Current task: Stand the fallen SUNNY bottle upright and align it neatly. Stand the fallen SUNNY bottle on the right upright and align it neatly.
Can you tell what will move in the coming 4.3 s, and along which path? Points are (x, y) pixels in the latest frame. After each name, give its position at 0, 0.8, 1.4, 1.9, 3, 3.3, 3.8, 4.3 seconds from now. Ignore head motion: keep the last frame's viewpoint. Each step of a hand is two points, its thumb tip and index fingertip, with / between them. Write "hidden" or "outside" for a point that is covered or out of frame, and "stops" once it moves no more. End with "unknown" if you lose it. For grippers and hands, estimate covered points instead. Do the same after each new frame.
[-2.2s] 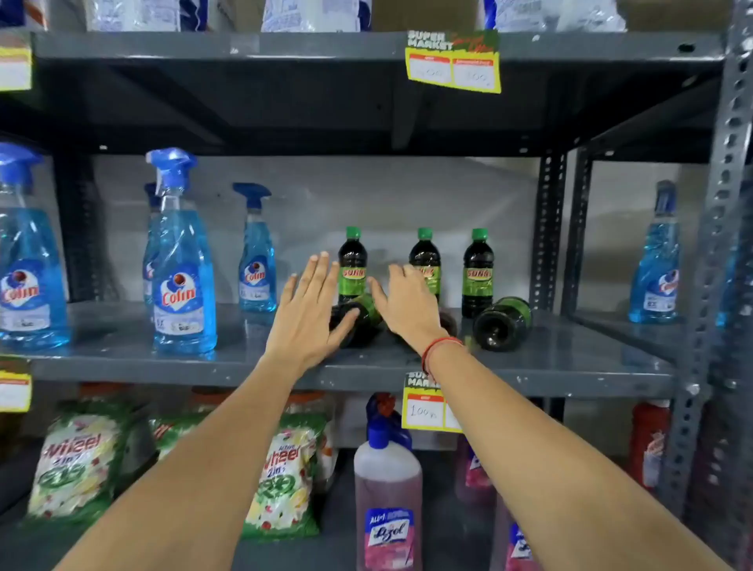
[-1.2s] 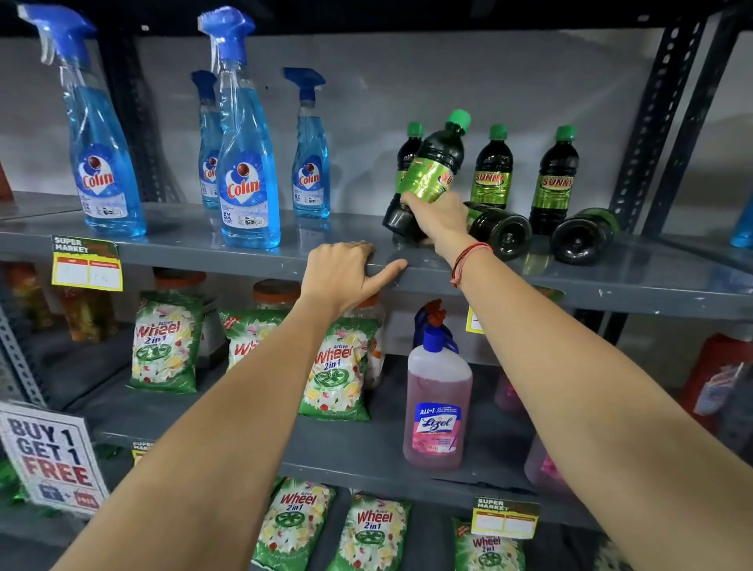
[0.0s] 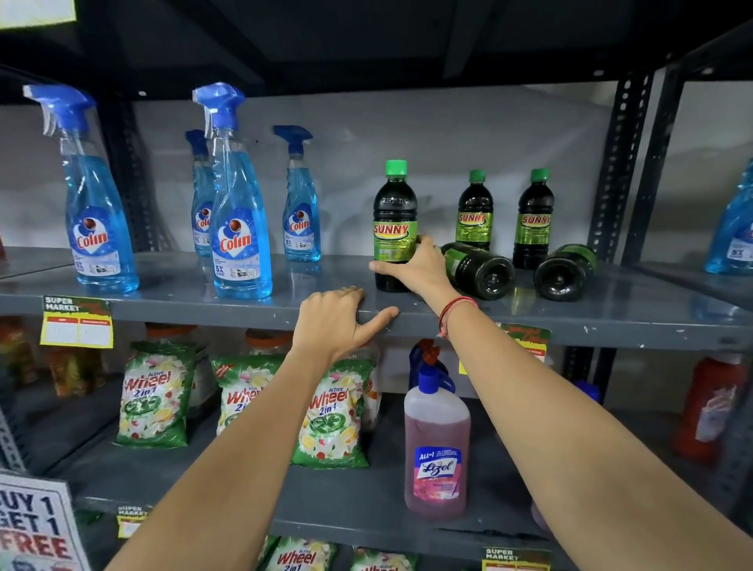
dark SUNNY bottle with green cap: (476, 271) (476, 271) (474, 270) (476, 231) (487, 231) (488, 230) (492, 231) (500, 234)
left hand: (394, 307)/(357, 304) (395, 314)/(357, 305) (479, 299)/(460, 289) (481, 298)/(452, 317) (483, 298)/(454, 313) (485, 298)/(455, 312) (485, 297)/(455, 315) (460, 301)/(454, 324)
right hand: (368, 264)/(408, 244) (365, 272)/(400, 252) (436, 263)/(468, 262) (454, 234)/(487, 223) (456, 205)/(494, 180) (461, 211)/(495, 191) (470, 207)/(499, 192) (475, 217)/(498, 207)

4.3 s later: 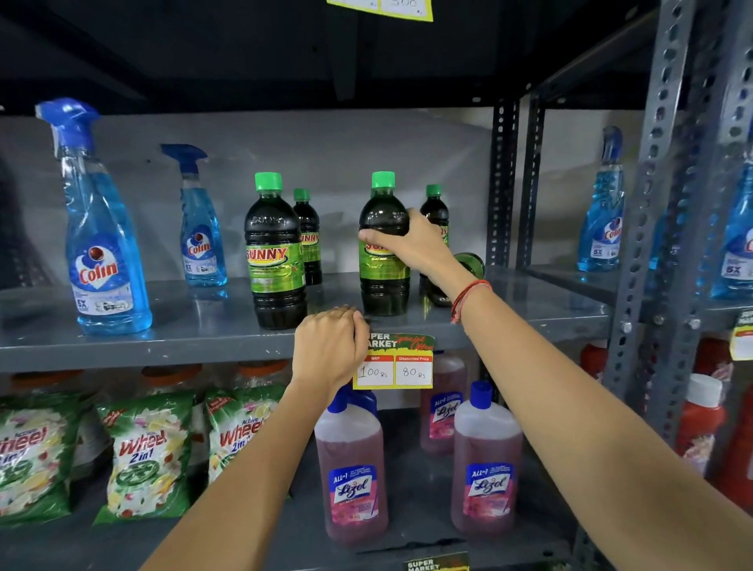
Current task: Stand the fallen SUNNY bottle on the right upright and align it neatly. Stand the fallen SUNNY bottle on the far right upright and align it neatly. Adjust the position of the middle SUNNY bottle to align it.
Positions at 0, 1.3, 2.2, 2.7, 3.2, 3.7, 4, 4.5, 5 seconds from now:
dark SUNNY bottle with green cap: (459, 272) (464, 273) (481, 242) (472, 240) (470, 243) stops
left hand: (350, 316)/(348, 340) (468, 314)/(444, 335) (469, 313)/(446, 330) (470, 313)/(447, 332) (471, 305)/(441, 290) (478, 307)/(448, 282) (483, 308)/(456, 286) (483, 310)/(452, 289) (396, 307)/(353, 253)
right hand: (359, 233)/(383, 222) (454, 247)/(468, 259) (451, 264)/(476, 242) (444, 275)/(471, 253) (456, 277)/(473, 260) (478, 293)/(483, 268) (484, 297)/(477, 279) (481, 293)/(476, 270) (391, 288)/(413, 252)

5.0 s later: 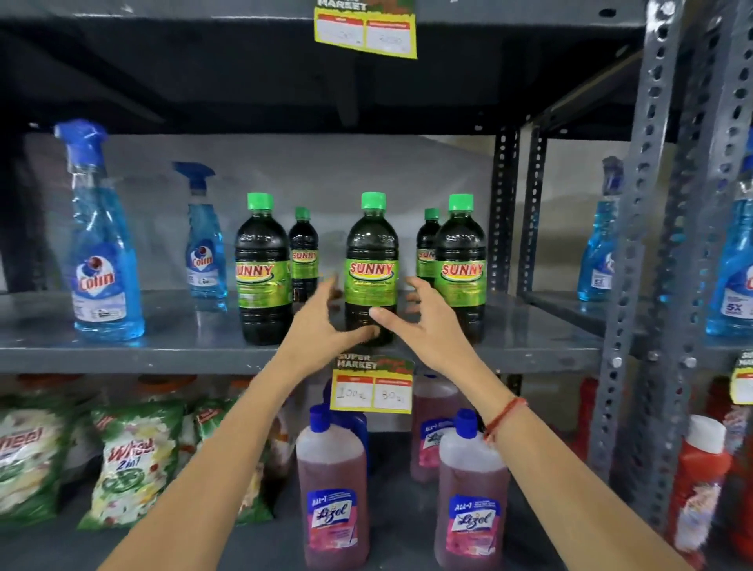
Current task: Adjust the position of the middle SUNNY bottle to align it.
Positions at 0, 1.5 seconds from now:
left hand: (378, 328)/(340, 273) (272, 338)/(261, 293)
right hand: (371, 310)/(399, 274) (254, 310)/(279, 284)

